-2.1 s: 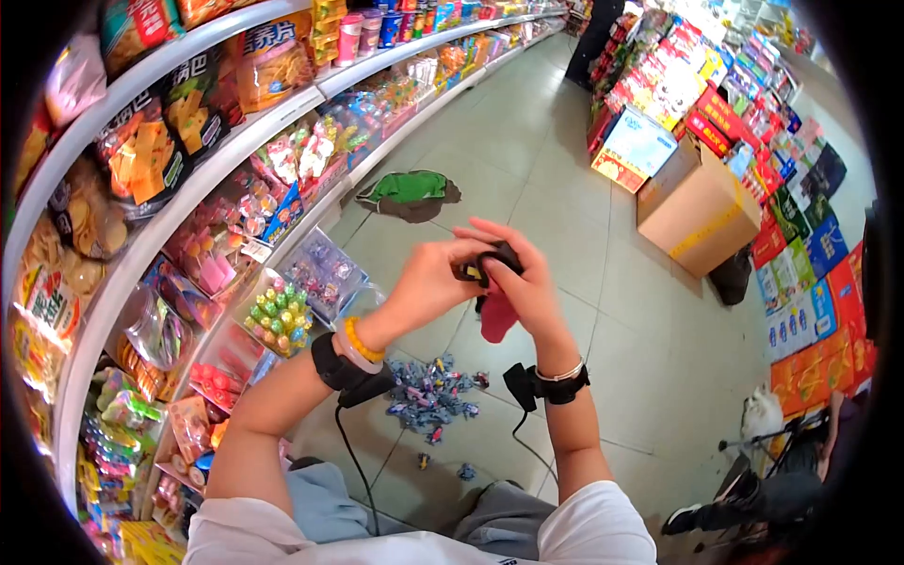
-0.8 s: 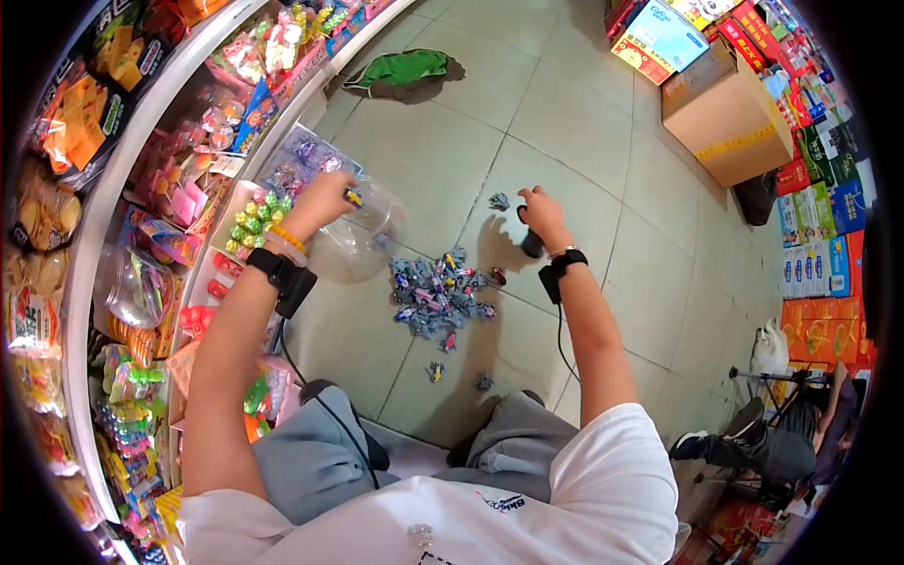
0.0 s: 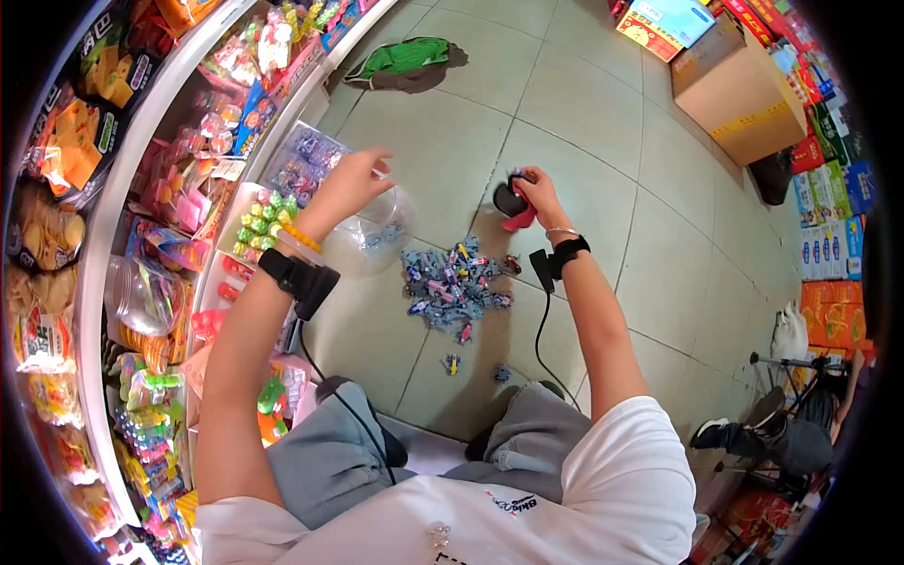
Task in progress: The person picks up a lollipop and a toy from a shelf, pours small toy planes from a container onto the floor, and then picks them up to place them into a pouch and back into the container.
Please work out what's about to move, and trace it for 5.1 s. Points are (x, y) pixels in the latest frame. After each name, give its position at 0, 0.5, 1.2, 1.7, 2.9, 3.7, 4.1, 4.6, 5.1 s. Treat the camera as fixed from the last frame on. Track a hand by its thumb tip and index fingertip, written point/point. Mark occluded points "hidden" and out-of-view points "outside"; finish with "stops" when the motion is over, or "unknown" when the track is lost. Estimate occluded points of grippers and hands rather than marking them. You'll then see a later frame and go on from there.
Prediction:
gray and pink cloth: (513, 205) (498, 205) (514, 216) (515, 222) (523, 278) (509, 138) (497, 161) (459, 160) (537, 144)
blue and white toy plane: (517, 175) (492, 128) (489, 134) (485, 148) hidden hidden hidden hidden hidden
dark red and gray toy plane: (511, 263) (511, 263) (511, 263) (511, 263) (504, 263) (459, 18) (424, 52) (461, 28) (342, 72)
left hand: (390, 185)/(389, 156) (472, 152)/(475, 126) (461, 153)/(460, 121) (457, 168)/(470, 134) (494, 209)/(492, 206) (481, 56)/(489, 2) (437, 94)/(454, 42) (414, 81)/(450, 32) (340, 95)/(347, 69)
right hand: (516, 182)/(517, 174) (502, 139)/(503, 108) (513, 140)/(515, 119) (506, 155)/(509, 135) (513, 269)/(515, 255) (528, 46)/(529, 18) (502, 63)/(498, 35) (446, 72)/(453, 25) (544, 79)/(507, 49)

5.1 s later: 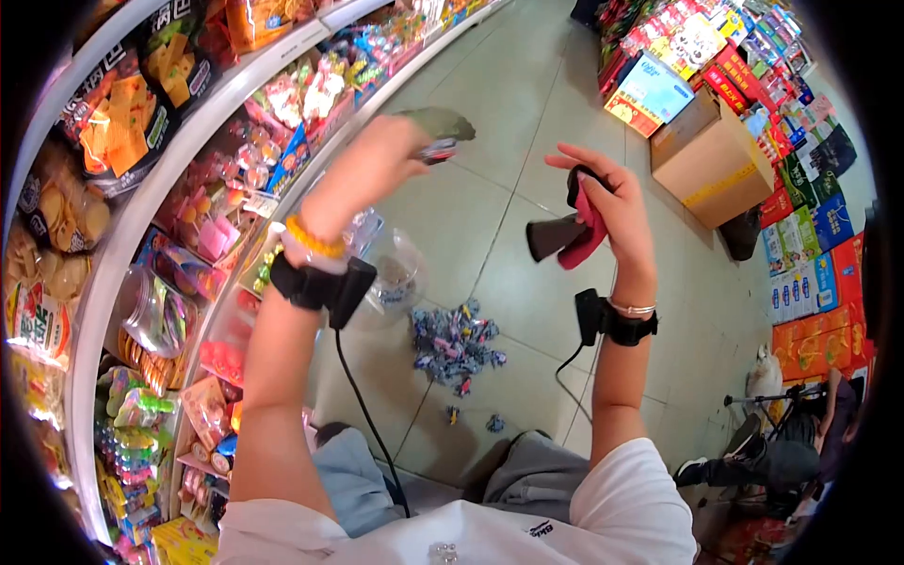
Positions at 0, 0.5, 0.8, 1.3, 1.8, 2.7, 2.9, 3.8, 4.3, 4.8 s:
gray and pink cloth: (571, 227) (508, 350) (506, 362) (518, 338) (554, 237) (579, 253) (588, 254) (595, 252) (571, 245) (535, 263)
blue toy plane with red markings: (496, 359) hidden hidden hidden (554, 182) (609, 190) (616, 187) (579, 182) (611, 174) (513, 176)
left hand: (423, 165)/(431, 145) (365, 263)/(370, 243) (399, 243)/(403, 225) (432, 234)/(438, 219) (535, 221)/(542, 186) (564, 202)/(574, 191) (577, 192)/(589, 179) (573, 161)/(568, 149) (578, 200)/(600, 153) (500, 188)/(507, 156)
right hand: (580, 180)/(557, 154) (505, 347)/(507, 338) (497, 358)/(499, 346) (504, 326)/(511, 320) (577, 187)/(564, 174) (596, 204)/(584, 174) (625, 205)/(610, 157) (606, 209)/(606, 159) (603, 181)/(597, 157) (550, 198)/(531, 176)

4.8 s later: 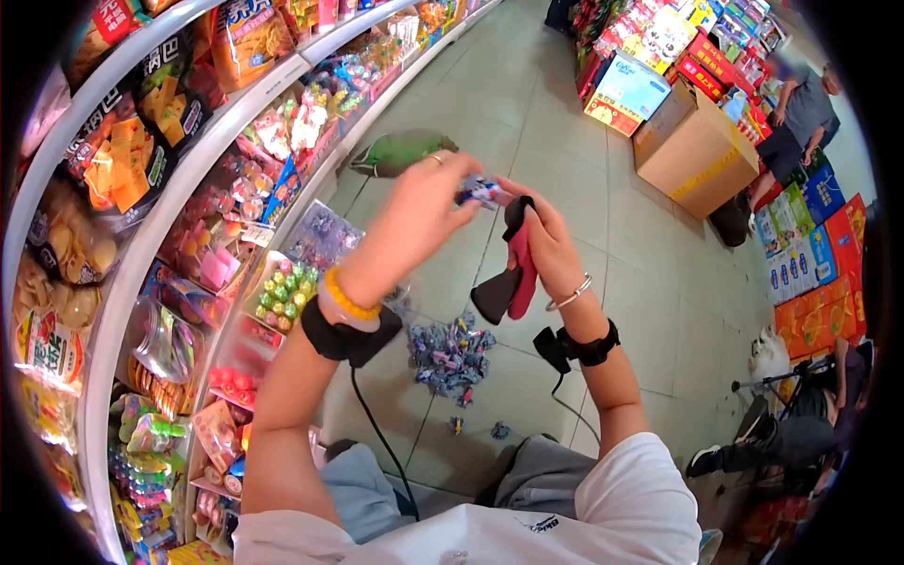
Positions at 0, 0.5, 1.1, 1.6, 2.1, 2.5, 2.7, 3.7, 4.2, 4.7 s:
gray and pink cloth: (511, 268) (518, 341) (517, 331) (499, 352) (502, 339) (505, 328) (503, 326) (504, 330) (496, 331) (494, 343)
white and red toy plane: hidden hidden hidden hidden (479, 318) (481, 309) (479, 310) (486, 286) (486, 300) (490, 317)
left hand: (471, 203)/(474, 172) (365, 289)/(369, 270) (379, 265)/(383, 243) (436, 561)/(472, 547) (433, 472)/(454, 453) (466, 318)/(461, 310) (470, 313)/(469, 303) (483, 303)/(471, 284) (478, 324)/(461, 302) (490, 341)/(474, 313)
right hand: (519, 207)/(501, 188) (513, 332)/(510, 325) (483, 337)/(482, 328) (487, 343)/(484, 332) (493, 328)/(490, 314) (494, 324)/(493, 299) (492, 324)/(492, 299) (510, 293)/(491, 270) (494, 322)/(482, 280) (503, 302)/(500, 300)

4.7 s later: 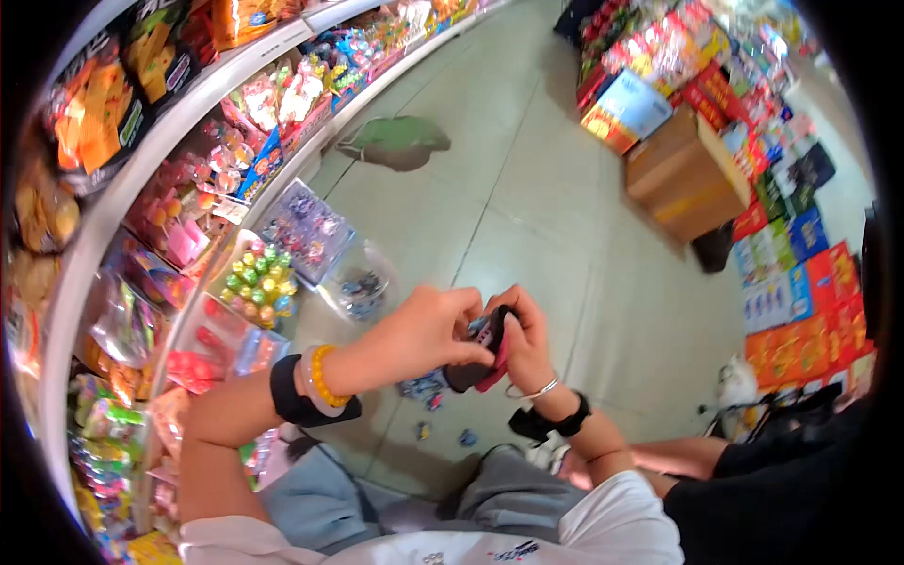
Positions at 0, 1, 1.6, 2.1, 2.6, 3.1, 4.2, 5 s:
gray and pink cloth: (483, 359) (441, 325) (483, 319) (472, 339) (453, 304) (495, 305) (488, 374) (546, 316)
white and red toy plane: (483, 332) (436, 279) hidden hidden hidden hidden hidden hidden
red and gray toy plane: hidden hidden hidden (464, 327) (448, 269) hidden hidden hidden
red, white and blue toy plane: hidden hidden (463, 360) (463, 360) (463, 360) (463, 360) (479, 364) (514, 297)
left hand: (483, 360)/(468, 327) (426, 299)/(414, 282) (394, 296)/(391, 291) (371, 279)/(369, 272) (361, 257)/(359, 249) (348, 274)/(344, 263) (419, 308)/(415, 295) (486, 303)/(492, 287)
right hand: (497, 316)/(494, 313) (462, 267)/(431, 267) (481, 288)/(467, 291) (467, 341)/(470, 319) (442, 290)/(447, 263) (486, 290)/(471, 279) (479, 367)/(482, 356) (534, 298)/(546, 266)

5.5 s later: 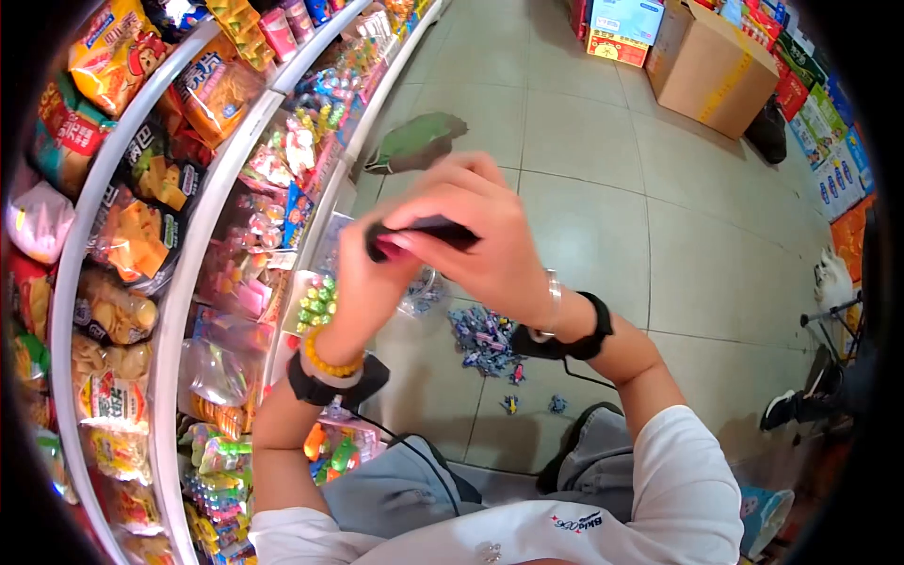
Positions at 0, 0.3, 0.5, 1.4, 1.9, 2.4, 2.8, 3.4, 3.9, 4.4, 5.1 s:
gray and pink cloth: (421, 236) (475, 243) (562, 286) (421, 266) (546, 228) (538, 296) (516, 295) (501, 279) (519, 276) (539, 245) (491, 297)
red, white and blue toy plane: (466, 219) (470, 178) (538, 238) (426, 255) (402, 259) hidden hidden hidden hidden hidden hidden
yellow and blue toy plane: (503, 301) (503, 301) (503, 301) (503, 301) (503, 301) (503, 301) (503, 301) (470, 283) (454, 299) hidden hidden
red and blue toy plane: hidden hidden hidden hidden hidden hidden hidden (467, 269) (486, 256) (510, 221) (435, 268)
left hand: (427, 239)/(420, 211) (423, 246)/(449, 162) (487, 291)/(533, 225) (403, 272)/(399, 242) (404, 266)/(399, 248) (413, 289)/(390, 257) (434, 317)/(417, 279) (474, 312)/(452, 279) (448, 295)/(457, 289) (460, 321)/(450, 312) (431, 290)/(420, 266)
right hand: (408, 240)/(407, 220) (437, 259)/(416, 134) (534, 300)/(501, 223) (410, 268)/(392, 245) (528, 211)/(510, 203) (522, 293)/(515, 283) (510, 301)/(505, 285) (480, 280)/(475, 260) (489, 269)/(488, 253) (513, 229)/(513, 214) (468, 303)/(454, 273)

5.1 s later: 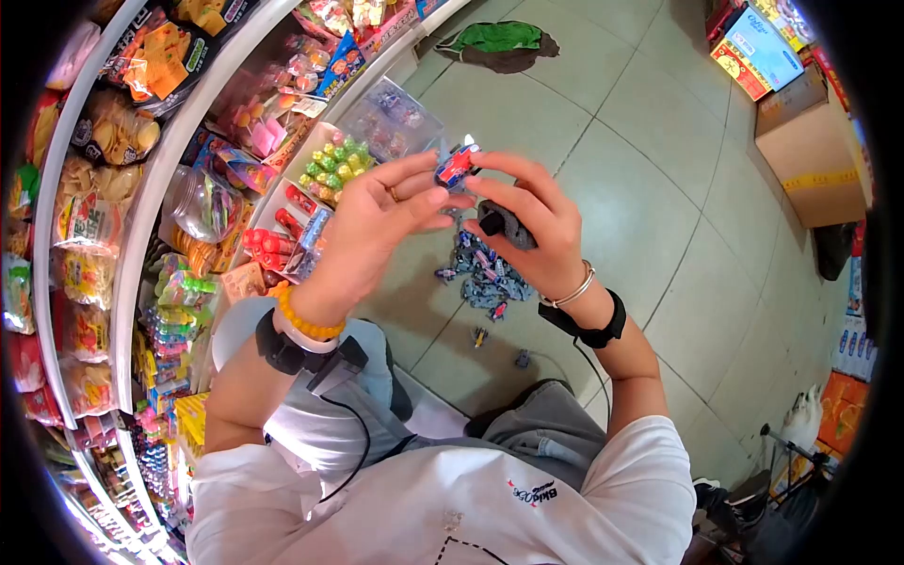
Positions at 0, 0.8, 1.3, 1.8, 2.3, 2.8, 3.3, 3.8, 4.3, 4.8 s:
gray and pink cloth: (506, 226) (418, 192) (425, 206) (406, 184) (450, 186) (541, 313) (575, 282) (566, 326) (554, 223) (541, 240)
red and blue toy plane: (456, 165) (437, 156) (401, 181) (380, 139) (380, 145) (419, 156) hidden hidden hidden hidden
left hand: (440, 188)/(441, 156) (417, 203)/(423, 146) (395, 202)/(397, 158) (356, 145)/(374, 143) (369, 150)/(381, 147) (411, 163)/(413, 163) (415, 164)/(403, 152) (400, 182)/(392, 164) (405, 192)/(395, 164) (413, 208)/(406, 179)
right hand: (478, 220)/(475, 180) (397, 191)/(438, 54) (419, 178)/(412, 64) (394, 167)/(400, 135) (468, 120)/(460, 111) (478, 414)/(442, 435) (522, 381)/(490, 418) (532, 375)/(499, 366) (528, 252)/(531, 240) (510, 258)/(517, 236)

